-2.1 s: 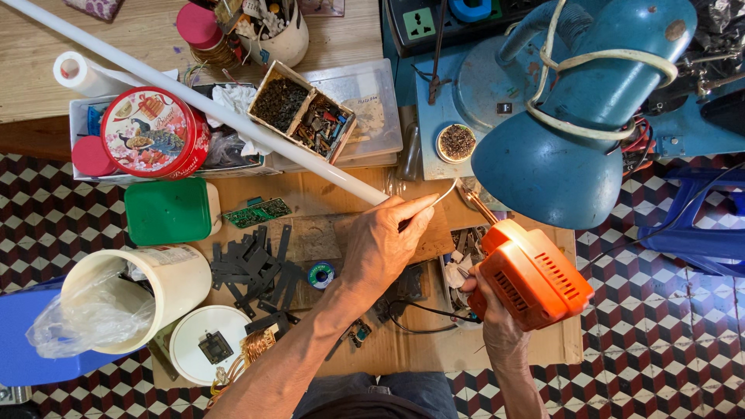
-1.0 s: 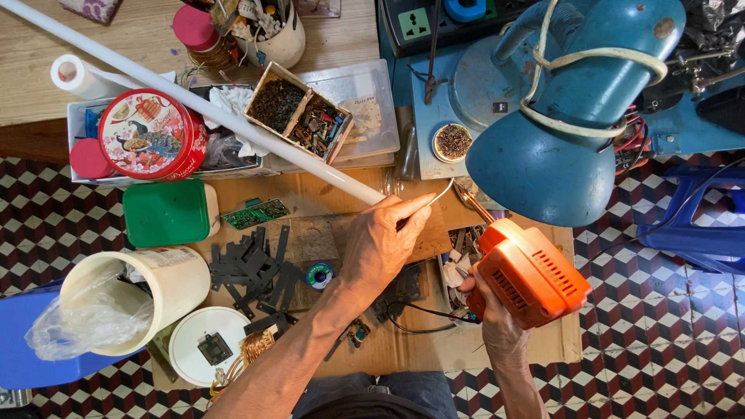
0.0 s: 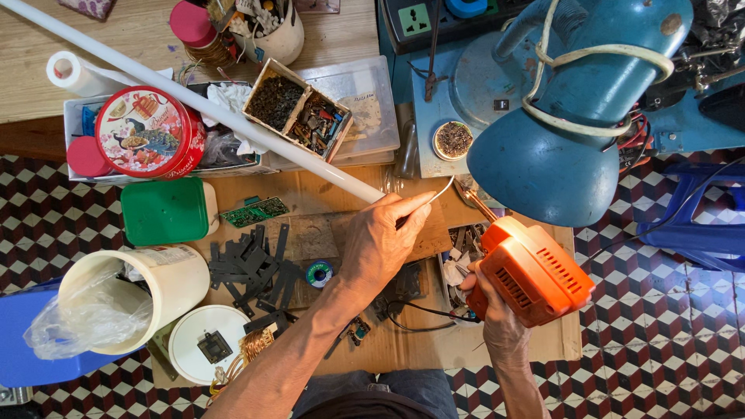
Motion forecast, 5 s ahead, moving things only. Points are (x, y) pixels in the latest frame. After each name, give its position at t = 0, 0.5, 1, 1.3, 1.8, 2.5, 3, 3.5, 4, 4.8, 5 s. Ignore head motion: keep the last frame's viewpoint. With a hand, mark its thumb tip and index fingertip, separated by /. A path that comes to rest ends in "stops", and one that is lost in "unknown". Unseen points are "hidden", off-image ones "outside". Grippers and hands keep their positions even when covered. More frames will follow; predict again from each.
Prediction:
orange soldering gun: (532, 272) (540, 276) (541, 279) (542, 277) (543, 273) (542, 272) (544, 272) (554, 274) (565, 279) (567, 287) (566, 292)
steel forceps: (425, 206) (426, 219) (428, 223) (428, 223) (428, 224) (426, 224) (428, 224) (429, 224) (429, 223) (437, 218) (445, 225)
left hand: (425, 211)/(428, 194) (434, 211)/(439, 199) (433, 209)/(444, 206) (433, 209)/(445, 205) (433, 210)/(443, 203) (432, 210)/(443, 205) (434, 209)/(444, 205) (439, 211)/(449, 209) (435, 208)/(451, 214) (445, 215)/(453, 208) (447, 224)/(455, 218)
right hand: (477, 284)/(471, 264) (486, 285)/(476, 268) (486, 289)/(474, 273) (491, 279)/(481, 273) (492, 273)/(486, 270) (489, 272)/(484, 267) (491, 271)/(483, 268) (505, 269)/(504, 251) (517, 274)/(513, 255) (512, 284)/(514, 263) (508, 286)/(509, 270)

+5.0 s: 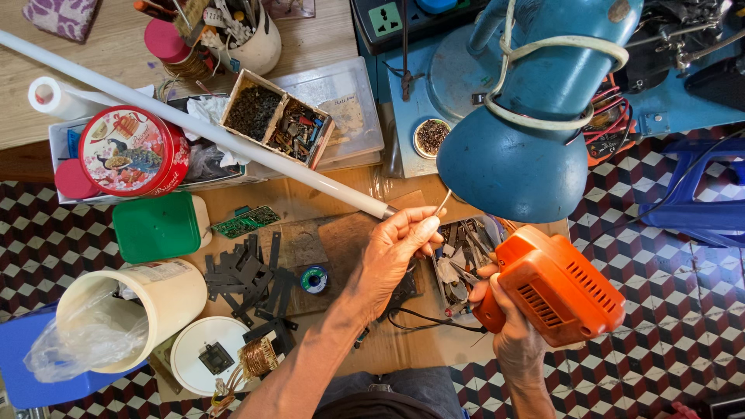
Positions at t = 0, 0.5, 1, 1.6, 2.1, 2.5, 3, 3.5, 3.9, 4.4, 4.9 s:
orange soldering gun: (554, 285) (553, 290) (545, 286) (542, 279) (542, 279) (544, 280) (543, 278) (544, 276) (535, 251) (495, 221) (493, 220)
steel forceps: (428, 225) (430, 230) (430, 224) (427, 221) (428, 222) (427, 221) (427, 220) (428, 217) (420, 222) (404, 233) (396, 234)
left hand: (430, 224)/(440, 217) (434, 228)/(444, 219) (432, 226)/(441, 216) (429, 225)/(438, 216) (429, 225)/(439, 216) (428, 224)/(437, 214) (428, 224)/(436, 215) (428, 222)/(437, 212) (421, 221)/(431, 213) (401, 221)/(414, 220) (392, 221)/(408, 220)
right hand: (497, 282)/(497, 265) (495, 290)/(494, 280) (489, 288)/(486, 278) (483, 289)/(474, 275) (481, 293)/(473, 275) (485, 292)/(478, 276) (483, 293)/(473, 277) (487, 287)/(476, 278) (486, 247)/(478, 237) (457, 227)/(463, 224) (460, 233)/(467, 214)

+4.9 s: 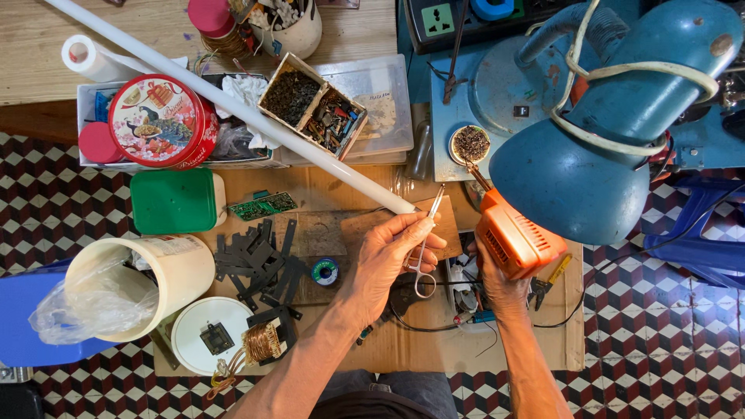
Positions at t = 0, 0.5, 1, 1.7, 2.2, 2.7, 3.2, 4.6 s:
orange soldering gun: (516, 234) (568, 301) (529, 294) (499, 275) (509, 313) (483, 289) stops
steel forceps: (425, 236) (412, 252) (407, 279) (412, 301) (429, 306) (446, 289) (465, 280) (442, 315)
left hand: (424, 223)/(438, 224) (410, 239)/(426, 235) (404, 269)/(419, 265) (412, 289)/(424, 287) (428, 295)/(442, 295) (445, 284)/(451, 278) (459, 270)/(476, 271) (427, 267)/(444, 260)
right hand: (480, 243)/(491, 225) (519, 294)/(516, 281) (519, 285)/(499, 274) (496, 261)/(473, 255) (497, 317)/(474, 319) (467, 307)/(470, 326) (491, 320)/(456, 308) (433, 357)/(431, 343)

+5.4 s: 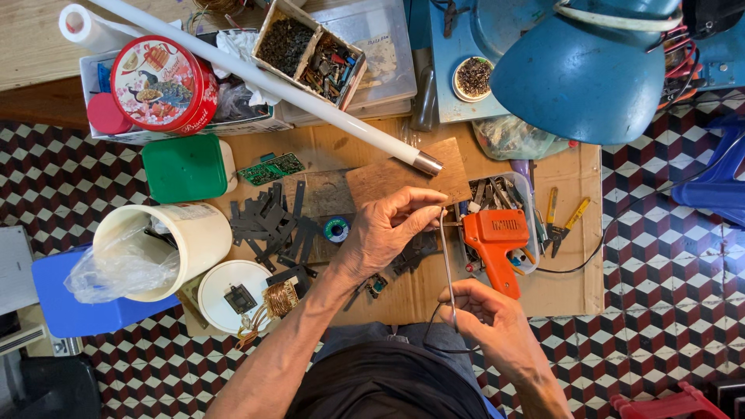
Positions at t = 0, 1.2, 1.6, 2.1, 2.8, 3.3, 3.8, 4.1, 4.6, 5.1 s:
steel forceps: (447, 264) (443, 277) (432, 272) (412, 283) (418, 285) (419, 284) (421, 282) (422, 280) (433, 260) (440, 257)
left hand: (433, 215)/(441, 198) (420, 224)/(427, 216) (413, 244)/(427, 233) (398, 238)/(426, 237) (404, 240)/(429, 246) (406, 239)/(430, 244) (408, 236)/(429, 246) (410, 233)/(433, 244) (427, 241)/(442, 236) (435, 247)/(445, 238)
right hand: (447, 314)/(444, 302) (451, 324)/(453, 313) (436, 322)/(438, 310) (410, 332)/(413, 320) (413, 336)/(418, 323) (415, 332)/(420, 322) (412, 332)/(419, 320) (413, 331)/(421, 321) (426, 306)/(440, 281) (432, 301)/(450, 270)

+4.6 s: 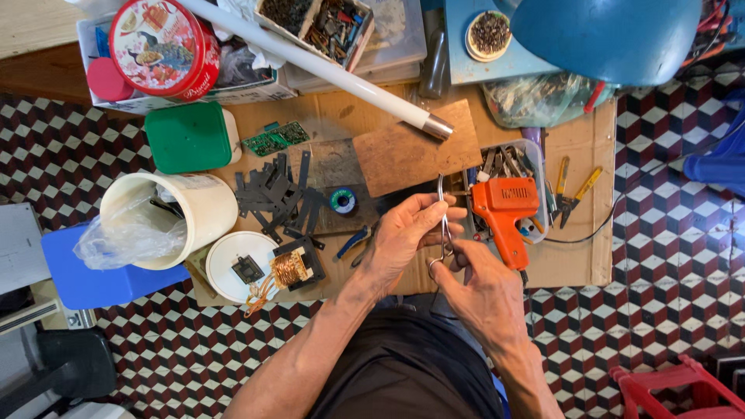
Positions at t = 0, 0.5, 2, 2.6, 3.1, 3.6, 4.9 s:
steel forceps: (443, 223) (451, 221) (450, 236) (442, 214) (456, 211) (455, 195) (436, 188)
left hand: (437, 203)/(452, 199) (446, 209)/(456, 202) (453, 232)/(456, 220) (448, 206)/(455, 205) (359, 92)/(353, 95) (384, 76)/(379, 86) (440, 173)/(440, 167)
right hand: (436, 270)/(450, 245) (441, 264)/(460, 233) (435, 259)/(450, 229) (429, 247)/(430, 229) (438, 242)/(437, 230) (438, 228)/(438, 222) (422, 217)/(423, 213)

